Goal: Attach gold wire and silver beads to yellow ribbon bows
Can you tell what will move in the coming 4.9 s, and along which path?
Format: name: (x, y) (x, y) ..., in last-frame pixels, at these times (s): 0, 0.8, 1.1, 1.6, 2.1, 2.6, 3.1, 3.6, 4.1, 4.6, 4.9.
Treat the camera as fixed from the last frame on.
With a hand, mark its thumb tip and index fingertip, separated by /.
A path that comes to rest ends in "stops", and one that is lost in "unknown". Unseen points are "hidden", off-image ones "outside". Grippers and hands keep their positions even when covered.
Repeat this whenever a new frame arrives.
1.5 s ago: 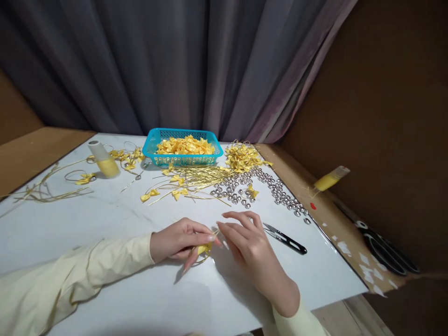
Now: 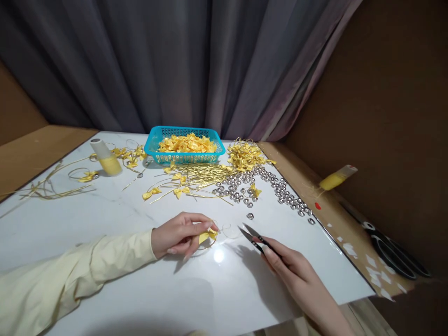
black thread snips: (260, 243) (228, 247) (226, 249) (224, 249) (233, 251) (265, 243) (272, 242) stops
yellow ribbon bow with gold loop: (206, 237) (205, 240) (206, 240) (207, 238) (202, 243) (201, 241) (214, 240) (217, 239) (219, 237) (215, 249) (217, 252)
left hand: (213, 223)/(218, 233) (214, 225)/(222, 235) (215, 226)/(221, 237) (214, 224)/(217, 237) (212, 221)/(215, 232) (207, 215)/(210, 227) (210, 222)/(221, 217) (216, 239)/(219, 248) (212, 237)/(222, 230) (219, 241)/(217, 239) (218, 260)/(222, 245)
right hand: (264, 245)/(251, 245) (223, 248)/(215, 237) (221, 249)/(214, 236) (221, 251)/(215, 236) (233, 253)/(226, 238) (253, 245)/(251, 232) (223, 246)/(217, 241) (224, 245)/(218, 237) (230, 239)/(232, 225) (232, 248)/(227, 235) (233, 252)/(225, 238)

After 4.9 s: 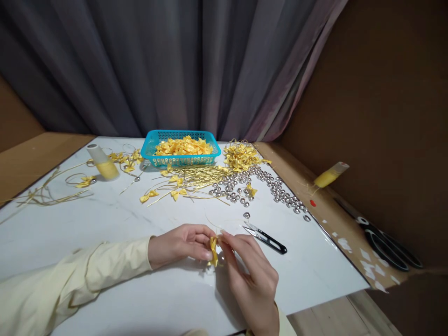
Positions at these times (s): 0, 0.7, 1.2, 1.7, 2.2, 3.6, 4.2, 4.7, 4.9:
yellow ribbon bow with gold loop: (214, 250) (211, 247) (213, 253) (216, 264) (211, 235) (208, 234) (207, 249) (206, 248) (210, 249)
left hand: (215, 258)/(219, 244) (213, 249)/(214, 253) (212, 258)/(212, 257) (211, 272)/(215, 269) (211, 235)/(216, 238) (212, 228)/(216, 240) (219, 236)/(217, 256) (215, 226)/(215, 250) (214, 227)/(220, 249)
right hand: (229, 249)/(220, 236) (230, 244)/(220, 235) (230, 241)/(225, 234) (228, 240)/(225, 232) (230, 244)/(220, 232) (227, 249)/(224, 230) (226, 249)/(222, 229) (226, 253)/(215, 251) (230, 242)/(222, 243)

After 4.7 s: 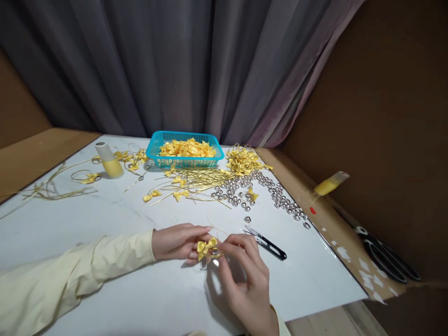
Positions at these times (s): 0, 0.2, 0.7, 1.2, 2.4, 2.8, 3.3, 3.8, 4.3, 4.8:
yellow ribbon bow with gold loop: (207, 249) (211, 250) (250, 156) hidden hidden hidden hidden hidden hidden hidden
gold wire strand: hidden hidden hidden hidden (227, 207) (224, 205) (210, 229) (207, 228) (202, 235) (200, 234)
left hand: (217, 228)/(215, 252) (216, 229)/(221, 251) (212, 235)/(220, 252) (212, 248)/(216, 259) (212, 253)/(217, 261) (215, 240)/(227, 236) (212, 222)/(224, 214) (204, 212)/(208, 211) (208, 237)/(214, 242) (208, 228)/(209, 237)
right hand: (226, 255)/(216, 253) (232, 245)/(224, 245) (264, 141)/(261, 141) (252, 174)/(250, 188) (238, 219)/(243, 217) (227, 207)/(231, 206) (210, 240)/(216, 230) (211, 228)/(213, 225) (210, 220)/(206, 219) (211, 219)/(207, 212)

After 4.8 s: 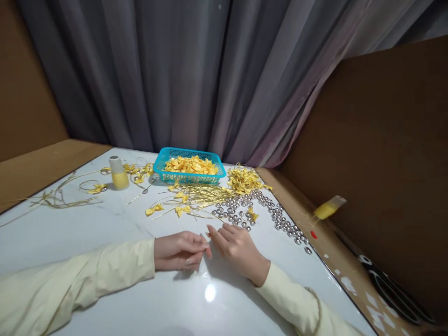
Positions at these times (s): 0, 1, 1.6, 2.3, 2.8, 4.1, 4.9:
gold wire strand: (200, 252) (193, 255) (195, 256) (199, 258) (199, 256) (201, 254) (209, 242)
left hand: (209, 246)/(209, 256) (206, 235)/(212, 236) (211, 236)/(215, 241) (213, 245)/(208, 257) (212, 238)/(209, 248) (210, 237)/(207, 240) (206, 246)/(211, 236)
right hand: (212, 236)/(208, 229) (214, 234)/(219, 245) (215, 242)/(216, 248) (207, 243)/(212, 250) (207, 244)/(209, 251) (216, 241)/(208, 248) (215, 242)/(207, 249)

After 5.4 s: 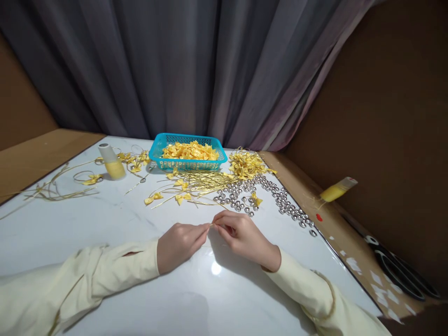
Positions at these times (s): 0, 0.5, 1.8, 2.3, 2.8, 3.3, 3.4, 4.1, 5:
gold wire strand: (211, 229) (208, 235) (207, 238) (208, 238) (208, 238) (208, 237) (208, 237) (208, 236) (207, 240)
left hand: (206, 232)/(212, 231) (209, 227)/(209, 233) (211, 228)/(214, 230) (210, 228)/(215, 228) (211, 228)/(215, 228) (211, 226)/(214, 225) (211, 226)/(214, 224) (208, 218)/(208, 216) (214, 226)/(217, 217)
right hand: (218, 227)/(211, 233) (219, 225)/(212, 230) (220, 227)/(213, 230) (222, 227)/(215, 229) (214, 230)/(214, 228) (219, 227)/(222, 233) (220, 227)/(223, 233) (235, 229)/(234, 232) (222, 225)/(213, 220)

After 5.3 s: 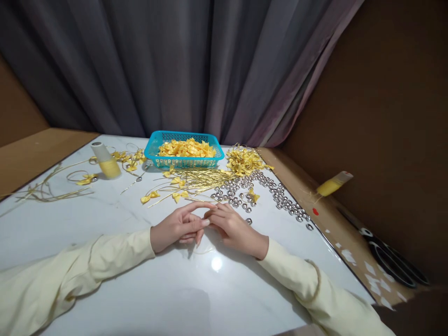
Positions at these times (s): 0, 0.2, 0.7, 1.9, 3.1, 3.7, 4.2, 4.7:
black thread snips: hidden hidden hidden (273, 252) (273, 252) hidden hidden (275, 243)
gold wire strand: (205, 237) (206, 235) (206, 233) (212, 205) hidden hidden hidden hidden
left hand: (211, 220)/(216, 207) (210, 221)/(216, 207) (212, 224)/(211, 224) (217, 202)/(215, 210) (293, 208)/(291, 216) unknown
right hand: (214, 224)/(207, 229) (220, 215)/(211, 220) (227, 211)/(218, 213) (236, 199)/(230, 197) unknown

